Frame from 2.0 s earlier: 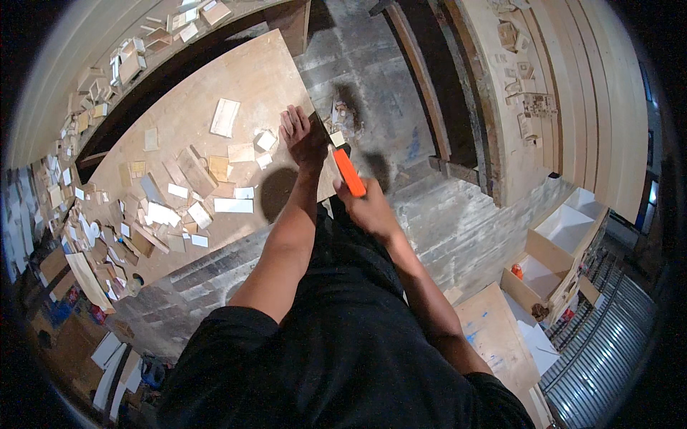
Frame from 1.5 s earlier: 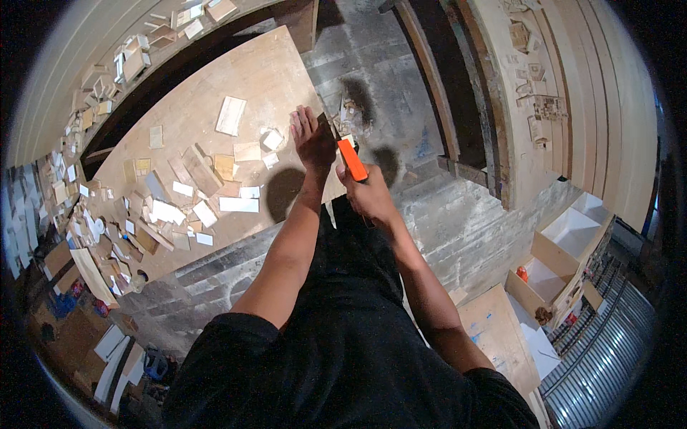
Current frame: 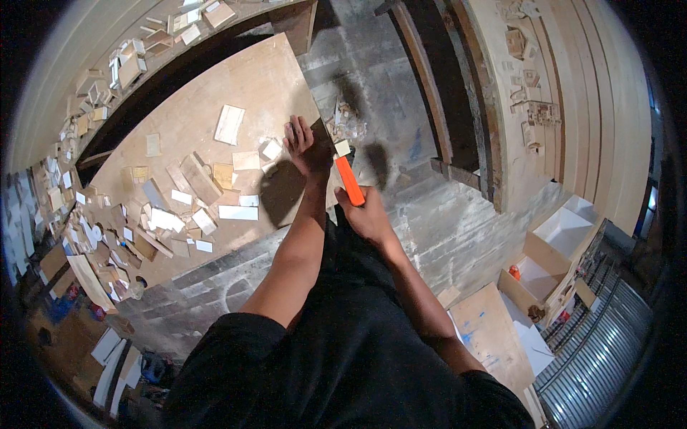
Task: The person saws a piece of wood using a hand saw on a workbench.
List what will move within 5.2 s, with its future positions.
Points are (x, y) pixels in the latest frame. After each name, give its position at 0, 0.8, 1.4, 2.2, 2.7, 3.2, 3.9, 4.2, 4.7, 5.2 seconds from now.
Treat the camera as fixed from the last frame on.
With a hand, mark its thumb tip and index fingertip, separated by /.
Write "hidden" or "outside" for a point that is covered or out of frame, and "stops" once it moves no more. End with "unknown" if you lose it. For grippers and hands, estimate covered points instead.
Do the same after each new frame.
hand saw with orange handle: (343, 167) (356, 184) (346, 170) (362, 197) (355, 185) (356, 184) (345, 183) (353, 186) (355, 168) (346, 156)
right hand: (341, 193)/(350, 207) (356, 211)/(361, 227) (342, 193)/(352, 208) (360, 224)/(373, 241) (354, 211)/(363, 227) (352, 210)/(362, 225) (341, 209)/(352, 222) (352, 201)/(360, 215) (346, 172)/(354, 185) (327, 121)/(338, 134)

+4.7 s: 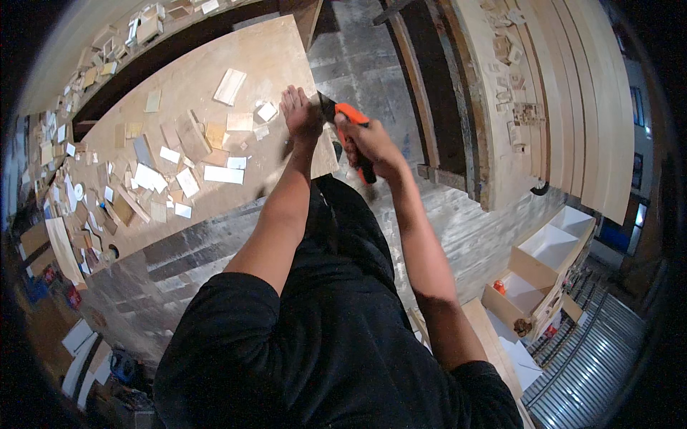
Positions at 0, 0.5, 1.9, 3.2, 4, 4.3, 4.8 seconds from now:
hand saw with orange handle: (346, 118) (338, 108) (346, 116) (356, 151) (337, 132) (338, 131) (346, 148)
right hand: (337, 120)/(344, 136) (322, 73)/(332, 88) (315, 77)/(322, 92) (355, 177)/(362, 195) (327, 152)/(338, 172) (328, 149)/(341, 171) (341, 171)/(353, 193)

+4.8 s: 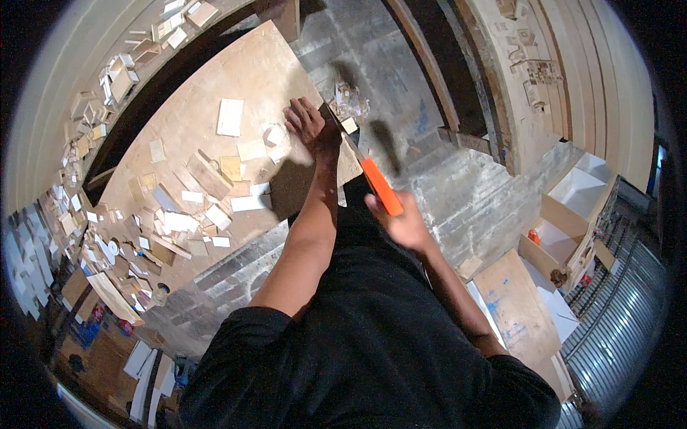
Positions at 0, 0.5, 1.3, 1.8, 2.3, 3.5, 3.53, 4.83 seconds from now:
hand saw with orange handle: (369, 169) (366, 160) (375, 159) (361, 150) (353, 143) (352, 138) (352, 137) (358, 131)
right hand: (369, 196)/(383, 212) (367, 184)/(379, 199) (379, 184)/(386, 196) (357, 173)/(370, 186) (347, 158)/(363, 177) (350, 153)/(361, 173) (350, 153)/(361, 172) (319, 107)/(335, 119)

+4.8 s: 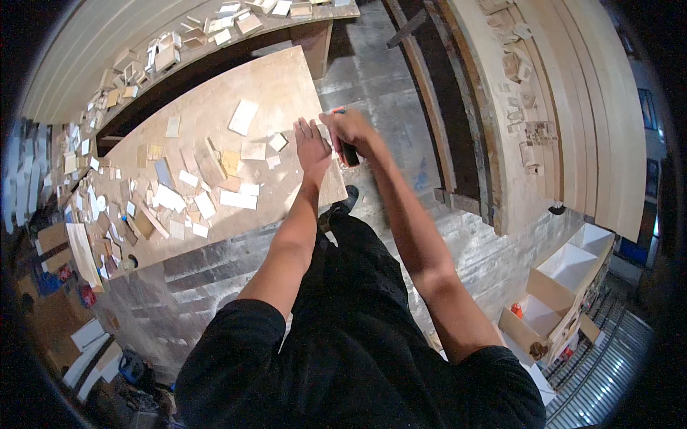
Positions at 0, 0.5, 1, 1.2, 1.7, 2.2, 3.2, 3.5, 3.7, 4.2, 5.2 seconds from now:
hand saw with orange handle: (347, 148) (346, 156) (348, 162) (348, 176) (341, 160) (346, 167) (351, 180) (350, 177) (349, 177) (344, 167) (350, 183)
right hand: (318, 119)/(329, 134) (336, 170)/(345, 188) (347, 181)/(354, 202) (342, 196)/(349, 218) (330, 179)/(348, 200) (337, 190)/(351, 213) (343, 203)/(358, 223) (339, 198)/(348, 216) (343, 201)/(349, 218) (338, 187)/(348, 207) (344, 204)/(349, 218)

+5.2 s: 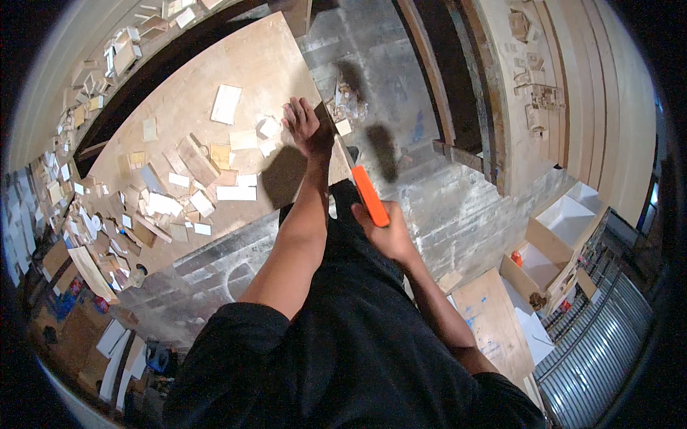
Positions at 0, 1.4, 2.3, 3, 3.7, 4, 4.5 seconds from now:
hand saw with orange handle: (359, 174) (370, 168) (357, 174) (348, 144) (345, 137) stops
right hand: (354, 199)/(359, 211) (370, 180)/(377, 198) (353, 193)/(363, 211) (337, 157)/(353, 175) (320, 101)/(336, 122) (312, 93)/(331, 116) (314, 97)/(331, 121)

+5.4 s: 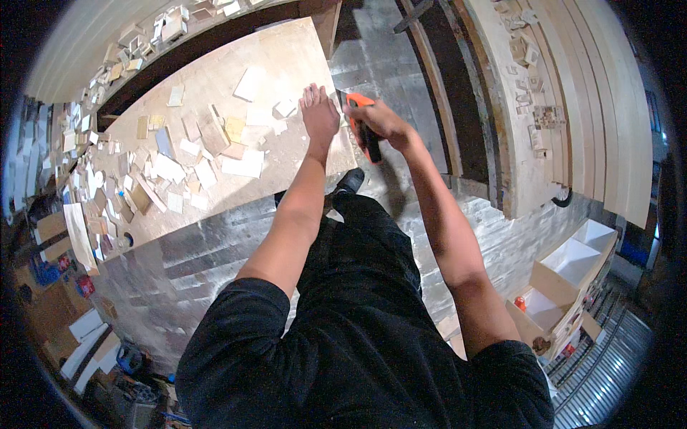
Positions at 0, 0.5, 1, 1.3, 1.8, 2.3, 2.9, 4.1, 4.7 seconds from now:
hand saw with orange handle: (360, 122) (356, 121) (356, 115) (364, 140) (370, 138) (367, 148) (365, 134) (363, 123) (357, 117)
right hand: (346, 104)/(357, 118) (347, 129)/(359, 142) (350, 124)/(358, 146) (361, 160)/(371, 187) (364, 161)/(372, 186) (361, 169)/(368, 193) (357, 150)/(368, 179) (358, 143)/(366, 166) (349, 129)/(360, 150)

